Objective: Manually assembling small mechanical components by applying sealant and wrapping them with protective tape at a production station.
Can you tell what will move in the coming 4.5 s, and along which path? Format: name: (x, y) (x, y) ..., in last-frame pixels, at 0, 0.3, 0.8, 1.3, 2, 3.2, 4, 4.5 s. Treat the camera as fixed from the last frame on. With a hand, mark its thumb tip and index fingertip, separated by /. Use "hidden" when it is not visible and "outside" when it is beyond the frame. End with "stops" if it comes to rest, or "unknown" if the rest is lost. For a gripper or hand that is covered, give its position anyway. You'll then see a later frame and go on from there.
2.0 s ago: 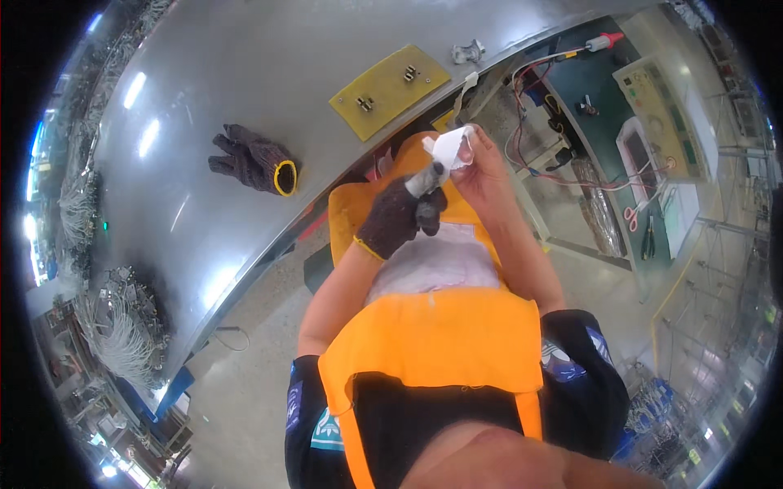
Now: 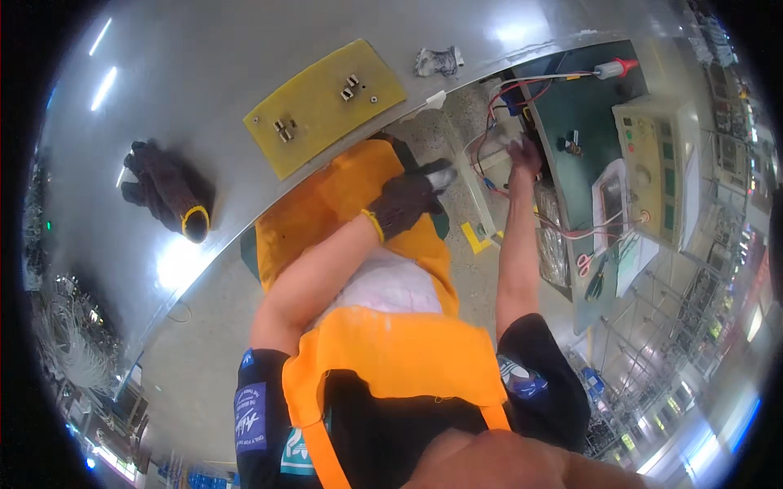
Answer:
left hand: (455, 174)/(456, 175) (415, 178)/(426, 177) (414, 173)/(424, 174) (405, 170)/(412, 175) (398, 171)/(407, 168) (266, 354)/(335, 161) (345, 344)/(274, 225) (355, 339)/(321, 292)
right hand: (512, 144)/(516, 135) (519, 127)/(525, 124) (524, 128)/(530, 120) (515, 132)/(519, 122) (502, 143)/(504, 132) (401, 199)/(421, 146) (301, 292)/(307, 302) (325, 329)/(337, 321)

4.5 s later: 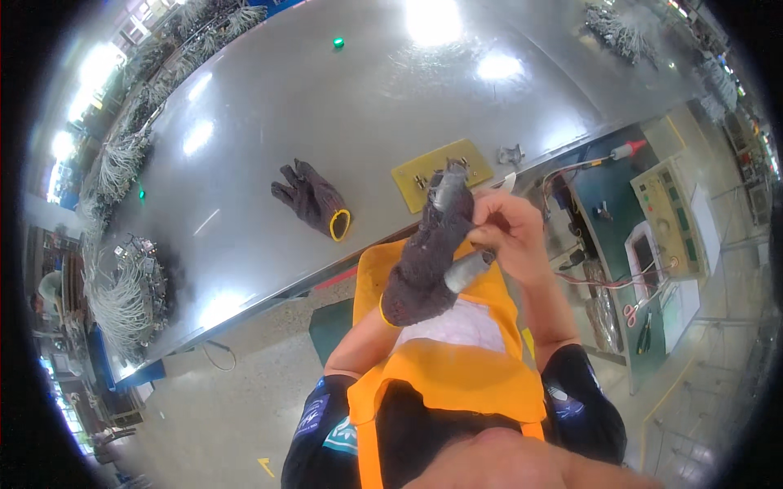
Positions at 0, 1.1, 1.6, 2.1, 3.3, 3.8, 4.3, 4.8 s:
left hand: (478, 254)/(473, 201) (446, 295)/(461, 287) (452, 310)/(469, 306) (438, 216)/(470, 203) (395, 194)/(477, 198) (390, 218)/(480, 200) (398, 235)/(489, 218) (409, 221)/(497, 215)
right hand: (465, 234)/(476, 222) (485, 291)/(486, 279) (494, 305)/(490, 294) (483, 222)/(482, 210) (483, 219)/(491, 215) (484, 222)/(491, 214) (486, 241)/(494, 228) (484, 236)/(495, 228)

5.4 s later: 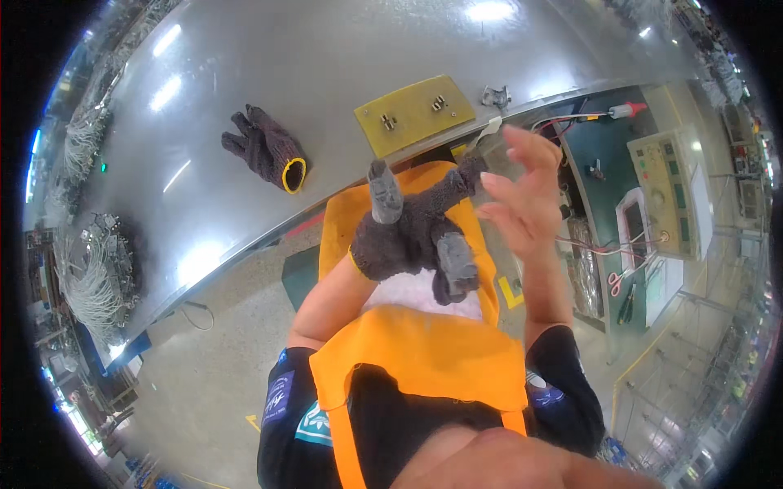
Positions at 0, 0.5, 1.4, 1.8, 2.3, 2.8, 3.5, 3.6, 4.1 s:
crumpled grey tape piece: (495, 97) (495, 97) (492, 99) (459, 129) (450, 151) (433, 158) stops
left hand: (358, 168)/(475, 173) (459, 236)/(478, 216) (448, 153)/(461, 157) (451, 149)/(469, 149) (429, 177)/(448, 159) (414, 156)/(436, 141) (373, 136)/(434, 136) (371, 135)/(434, 136) (378, 151)/(434, 155)
right hand: (475, 201)/(481, 177) (472, 205)/(478, 192) (503, 98)/(504, 99) (474, 144)/(481, 129) (477, 178)/(465, 162) (478, 192)/(473, 171) (452, 172)/(463, 160) (454, 165)/(463, 152) (450, 177)/(456, 164)

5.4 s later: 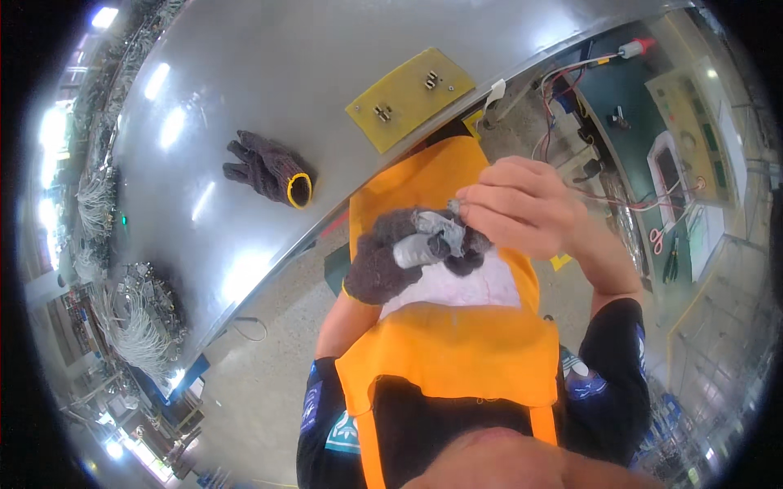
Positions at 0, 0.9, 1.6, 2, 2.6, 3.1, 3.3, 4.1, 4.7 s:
crumpled grey tape piece: (440, 224) (474, 196) (462, 206) (477, 225) (462, 222) (467, 219) (471, 217) (449, 229) (468, 272)
left hand: (455, 260)/(452, 243) (463, 262)/(488, 245) (457, 262)/(476, 237) (456, 280)/(476, 259) (466, 263)/(471, 255) (474, 244)/(482, 256) (476, 244)/(486, 253) (448, 269)/(454, 244) (441, 254)/(449, 246)
right hand: (479, 210)/(472, 203) (475, 222)/(470, 204) (470, 250)/(449, 210) (470, 238)/(496, 233) (464, 230)/(468, 227) (473, 233)/(483, 227) (479, 228)/(479, 225) (460, 228)/(459, 222) (473, 270)/(469, 268)

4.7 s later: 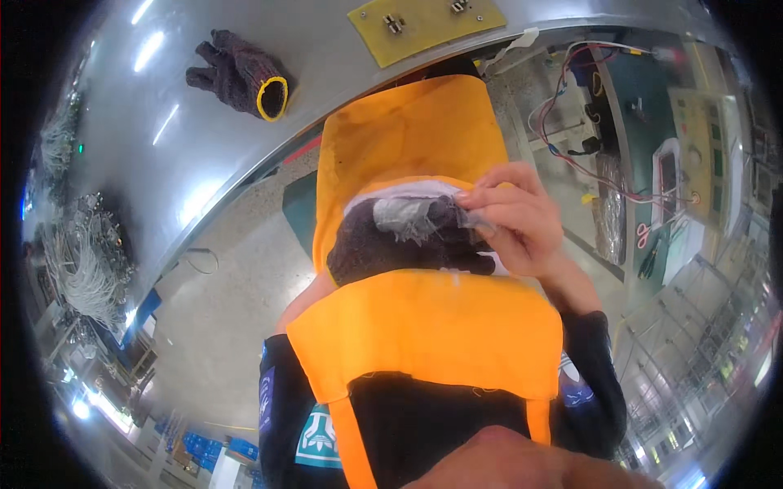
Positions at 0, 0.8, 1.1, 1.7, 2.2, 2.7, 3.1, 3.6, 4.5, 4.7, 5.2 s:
crumpled grey tape piece: (471, 220) (434, 142) (425, 146) (460, 111) (443, 101) (477, 79) (452, 90) (467, 84) hidden hidden hidden
white tape strip: (521, 42) (521, 42) (521, 42) (521, 42) (521, 42) (522, 50) (549, 65) (501, 141) (486, 137) (482, 133) (482, 141)
left hand: (442, 193)/(448, 186) (408, 147)/(437, 136) (428, 163)/(448, 137) (444, 130)/(485, 109) (419, 91)/(450, 97) (423, 44)/(493, 78) (455, 104)/(471, 95) (401, 20)/(491, 67) (447, 84)/(486, 75) (444, 64)/(482, 65) (389, 9)/(472, 49)
right hand: (480, 219)/(479, 216) (506, 195)/(505, 170) (474, 173)/(457, 142) (459, 136)/(449, 101) (516, 96)/(523, 63) (525, 46)/(522, 46) (545, 61)/(546, 64) (510, 121)/(525, 105) (500, 99)/(508, 95) (492, 88)/(498, 86) (496, 98)/(501, 94)

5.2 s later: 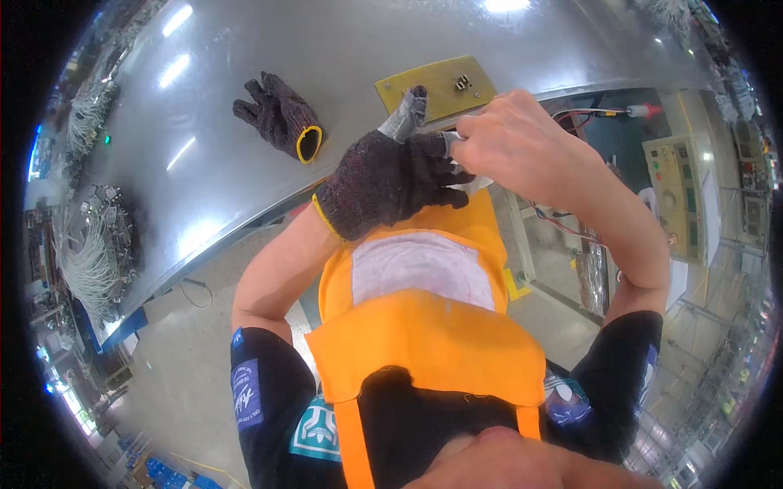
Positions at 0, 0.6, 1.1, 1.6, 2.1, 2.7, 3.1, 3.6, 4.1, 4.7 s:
white tape strip: (471, 185) (469, 180) (466, 182) (442, 216) (416, 160) (376, 206) (348, 182) (355, 186) (374, 183) (372, 150)
left hand: (415, 89)/(467, 120) (411, 87)/(468, 129) (442, 150)/(465, 142) (430, 213)/(443, 204) (374, 116)/(381, 86) (330, 208)/(348, 190) (327, 212)/(336, 196) (289, 209)/(287, 180) (318, 272)/(312, 212) (338, 186)/(345, 161)
right hand: (483, 157)/(486, 154) (474, 156)/(475, 150) (468, 158)/(471, 141) (463, 200)/(441, 163) (426, 138)/(425, 116) (400, 195)/(381, 187) (375, 151)/(334, 171) (413, 228)/(401, 215) (434, 156)/(432, 145) (440, 143)/(437, 137)

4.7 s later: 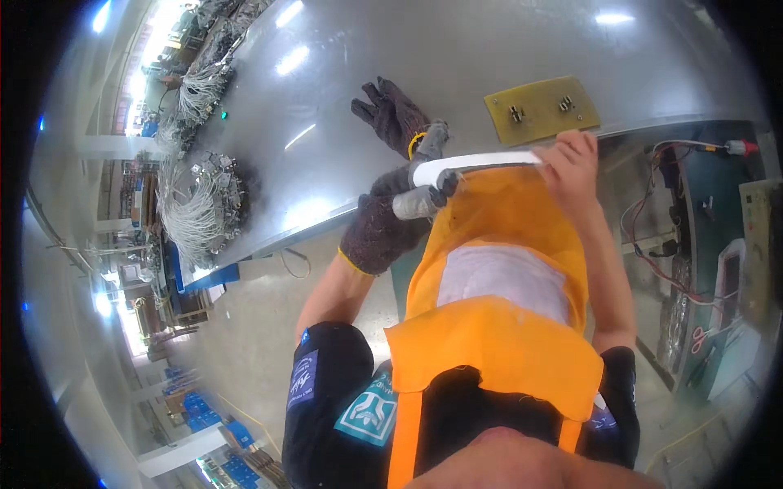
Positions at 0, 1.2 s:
white tape strip: (475, 161) (494, 119)
left hand: (437, 189)/(448, 168) (506, 150)/(514, 129)
right hand: (541, 162)/(538, 156) (543, 136)/(536, 93)

